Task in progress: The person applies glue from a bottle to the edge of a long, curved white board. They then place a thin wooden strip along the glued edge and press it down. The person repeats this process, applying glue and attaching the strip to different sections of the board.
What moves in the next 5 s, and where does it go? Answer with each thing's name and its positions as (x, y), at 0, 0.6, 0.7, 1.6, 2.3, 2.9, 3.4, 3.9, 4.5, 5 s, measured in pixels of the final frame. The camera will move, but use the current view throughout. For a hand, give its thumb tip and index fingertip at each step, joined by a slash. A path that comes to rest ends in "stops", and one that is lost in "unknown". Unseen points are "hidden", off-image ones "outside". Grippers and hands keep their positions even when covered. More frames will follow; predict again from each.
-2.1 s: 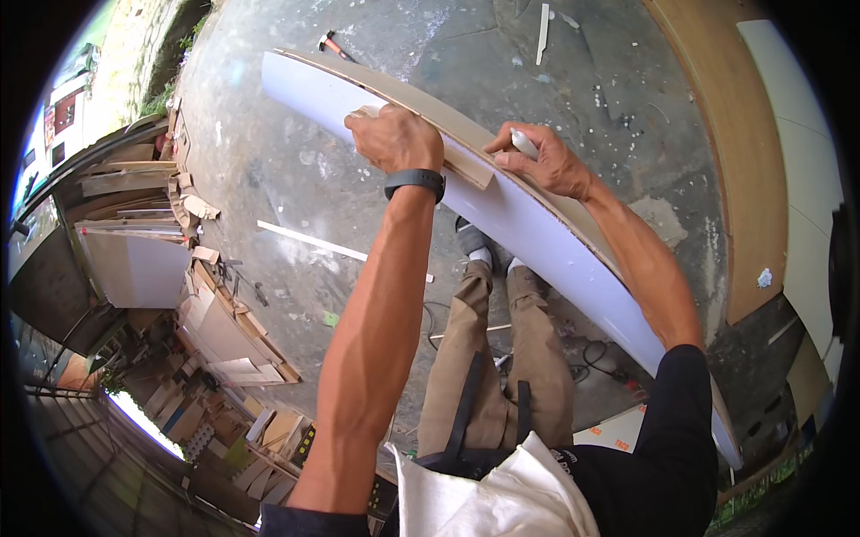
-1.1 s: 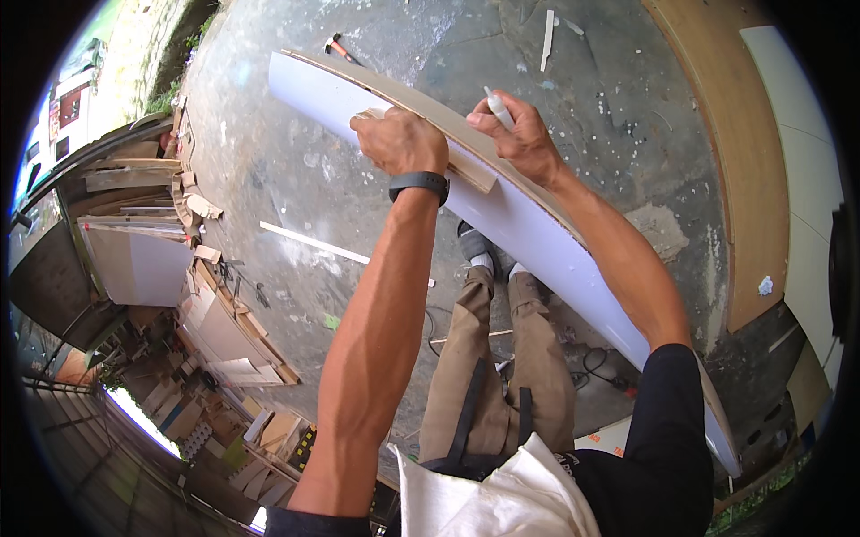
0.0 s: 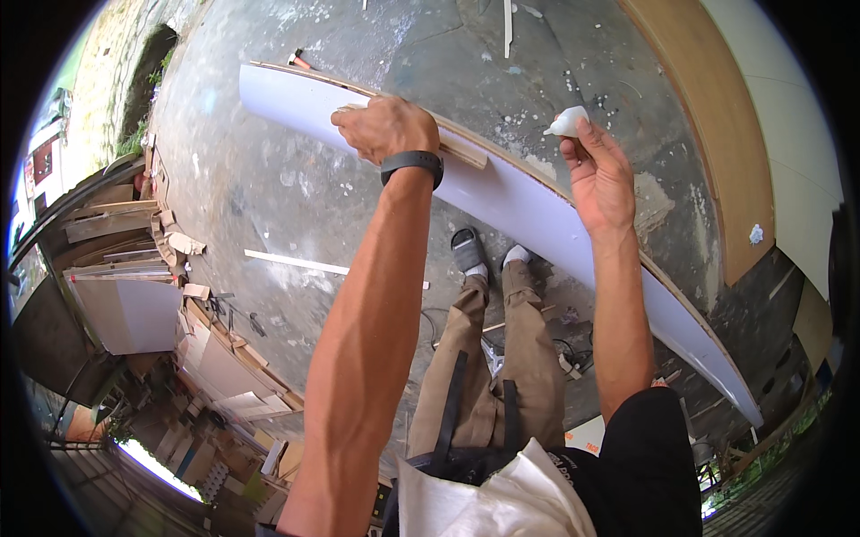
small white glue bottle: (567, 124) (545, 134) (544, 136) (544, 153) (542, 151) (549, 149) stops
long white board: (524, 208) (511, 200) stops
right hand: (585, 124)/(574, 115) (550, 135)/(549, 123) (547, 138)/(548, 123) (546, 157)/(552, 139) (543, 153)/(548, 139) (552, 152)/(556, 135) stops

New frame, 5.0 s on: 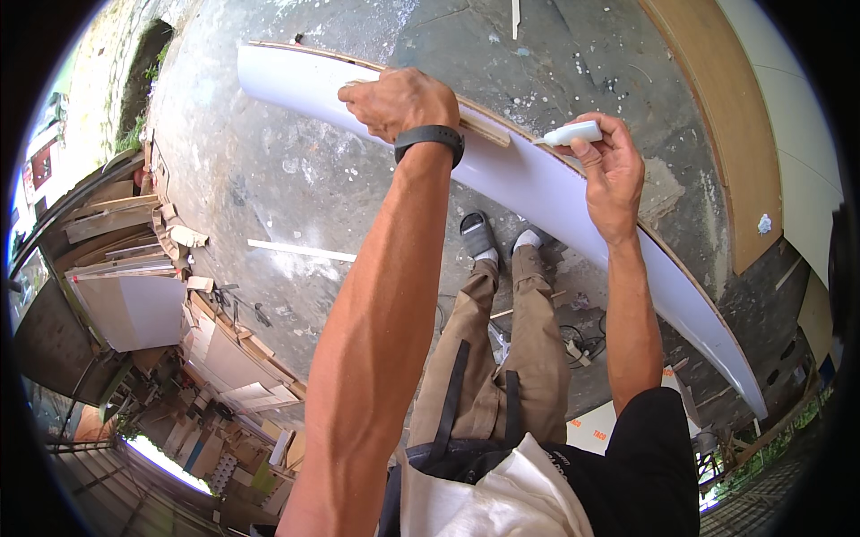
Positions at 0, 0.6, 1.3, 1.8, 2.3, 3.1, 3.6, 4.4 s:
small white glue bottle: (572, 133) (558, 113) (548, 114) (555, 119) (554, 119) (539, 107) (538, 107) (530, 102)
right hand: (575, 136)/(579, 118) (562, 111)/(562, 96) (550, 115)/(550, 98) (559, 120)/(559, 103) (556, 121)/(556, 104) (540, 107)/(540, 92) (540, 108)/(540, 93) (530, 103)/(530, 88)

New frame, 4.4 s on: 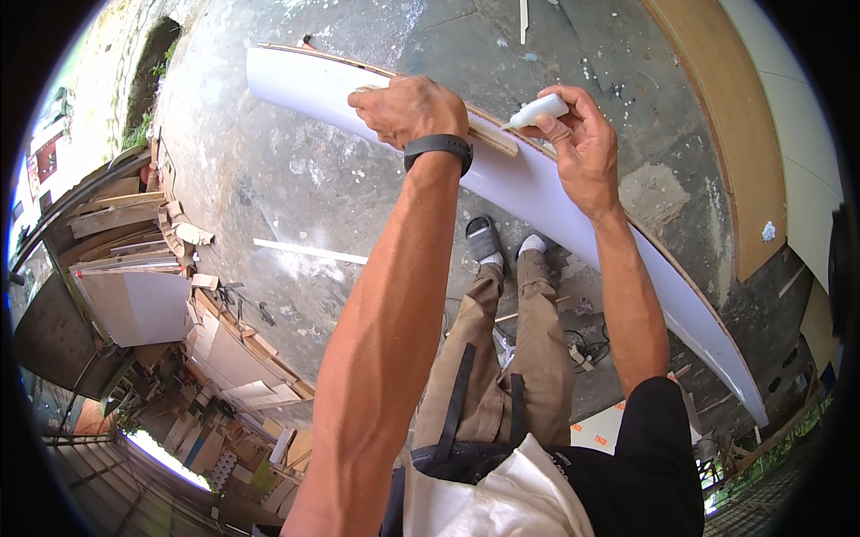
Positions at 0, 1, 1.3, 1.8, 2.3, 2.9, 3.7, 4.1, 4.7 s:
small white glue bottle: (539, 111) (529, 104) (524, 100) (523, 100) (577, 97) (726, 247) (713, 238) (710, 237) (716, 246)
flat wooden block: (470, 126) (471, 127) (471, 127) (472, 128) (470, 127) (465, 126) (452, 125) stops
long white board: (529, 188) (529, 188) (529, 188) (528, 187) (529, 187) (549, 198) (572, 212) stops
right hand: (538, 112)/(539, 97) (529, 104)/(529, 89) (526, 99)/(525, 85) (522, 100)/(522, 87) (588, 110)/(588, 89) (717, 243)/(724, 240) (705, 237)/(711, 240) stops

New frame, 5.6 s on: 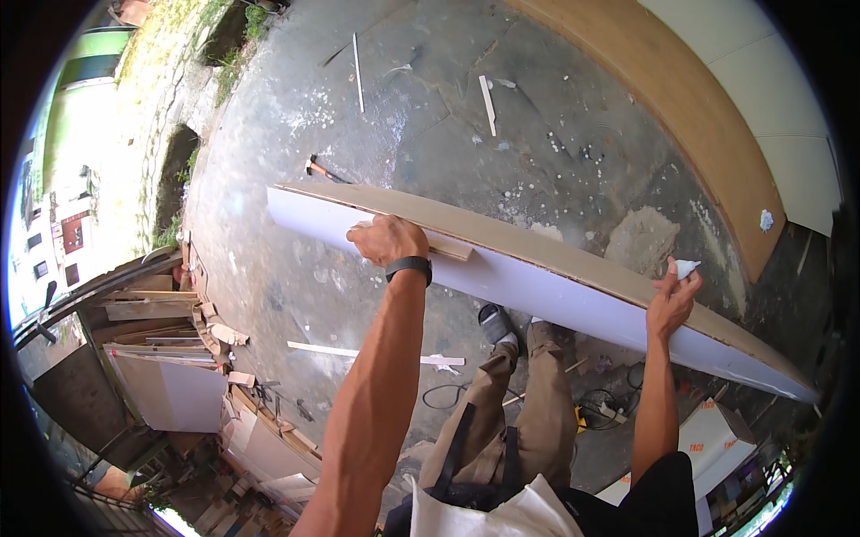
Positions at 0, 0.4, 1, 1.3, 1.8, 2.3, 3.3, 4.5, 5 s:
flat wooden block: (430, 243) (431, 244) (431, 247) (432, 240) (404, 228) (396, 227) (370, 231) (539, 313) (437, 359)
long white board: (532, 283) (533, 284) (531, 285) (530, 277) (526, 282) (523, 285) (517, 284) (531, 270) (542, 261)
left hand: (377, 217)/(368, 229) (376, 218)/(368, 229) (377, 220)/(365, 230) (378, 218)/(369, 226) (356, 206)/(350, 217) (358, 197)/(343, 211) (386, 243)/(394, 204) (565, 324)/(579, 284) (428, 332)/(428, 325)

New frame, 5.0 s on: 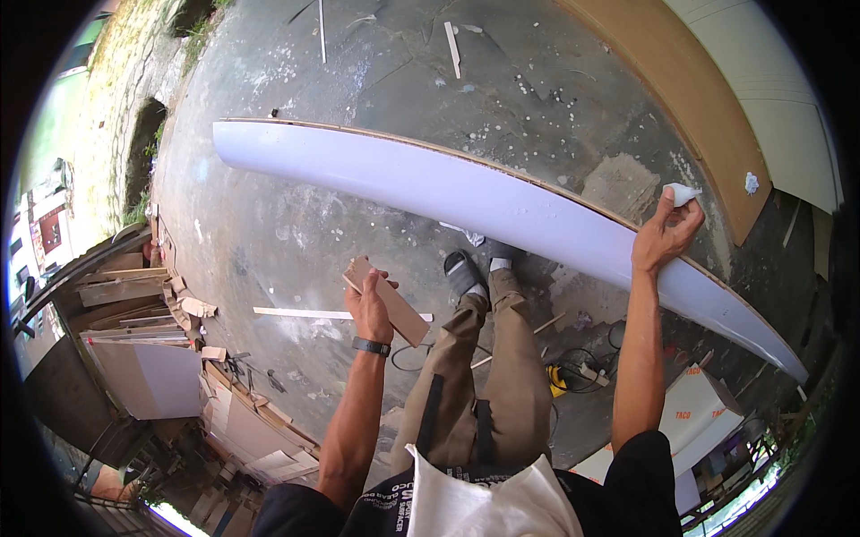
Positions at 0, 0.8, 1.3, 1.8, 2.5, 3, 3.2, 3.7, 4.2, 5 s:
small white glue bottle: (683, 195) (418, 309) (372, 250) (328, 190) (301, 204) (282, 223) (286, 219) (295, 209) (315, 193) (365, 182)
flat wooden block: (387, 301) (408, 330) (374, 275) (350, 214) (326, 227) (309, 237) (313, 235) (318, 232) (327, 223) (366, 220)
long white board: (511, 209) (491, 120) stops
crumpled white rag: (470, 236) (470, 236) (453, 220) (519, 276) stops
small wad of white shavings: hidden hidden hidden hidden hidden hidden hidden (400, 196) (404, 189) (445, 208)
left hand: (375, 269)/(377, 262) (420, 318)/(410, 303) (376, 259)/(366, 251) (337, 202)/(329, 197) (309, 215)/(306, 209) (290, 228)/(287, 223) (293, 227)/(290, 222) (304, 220)/(300, 216) (319, 208)/(309, 202) (369, 205)/(360, 198)
right hand: (666, 189)/(681, 195) (421, 316)/(420, 301) (468, 242)/(471, 228) (545, 250)/(559, 247) (419, 195)/(442, 189) (369, 196)/(372, 184) (344, 202)/(343, 181) (397, 202)/(404, 186) (398, 199)/(401, 192) (442, 206)/(442, 205)

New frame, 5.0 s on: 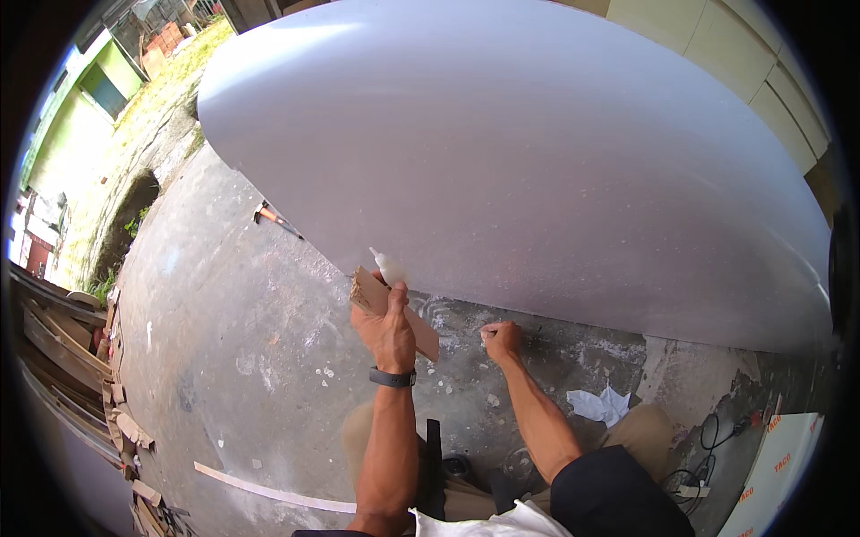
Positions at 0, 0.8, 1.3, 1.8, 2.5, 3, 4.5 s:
small white glue bottle: (390, 267) (687, 317) (796, 245) (566, 372) (542, 382) (565, 382) hidden
flat wooden block: (395, 314) (694, 349) (813, 255) (560, 381) (535, 390) (571, 471) (744, 168)
long white board: (531, 175) (531, 175) (531, 175) (531, 175) (531, 175) (531, 175) (667, 357)
small wad of white shavings: (488, 334) (785, 275) hidden (801, 361) (763, 356) (820, 314) (809, 158)
left hand: (404, 284)/(386, 275) (714, 323)/(694, 309) (808, 245)/(805, 231) (571, 378)/(557, 374) (540, 398)/(530, 389) (532, 478)/(536, 478) (696, 108)/(670, 108)
right hand: (484, 332)/(483, 331) (783, 280)/(783, 260) unknown

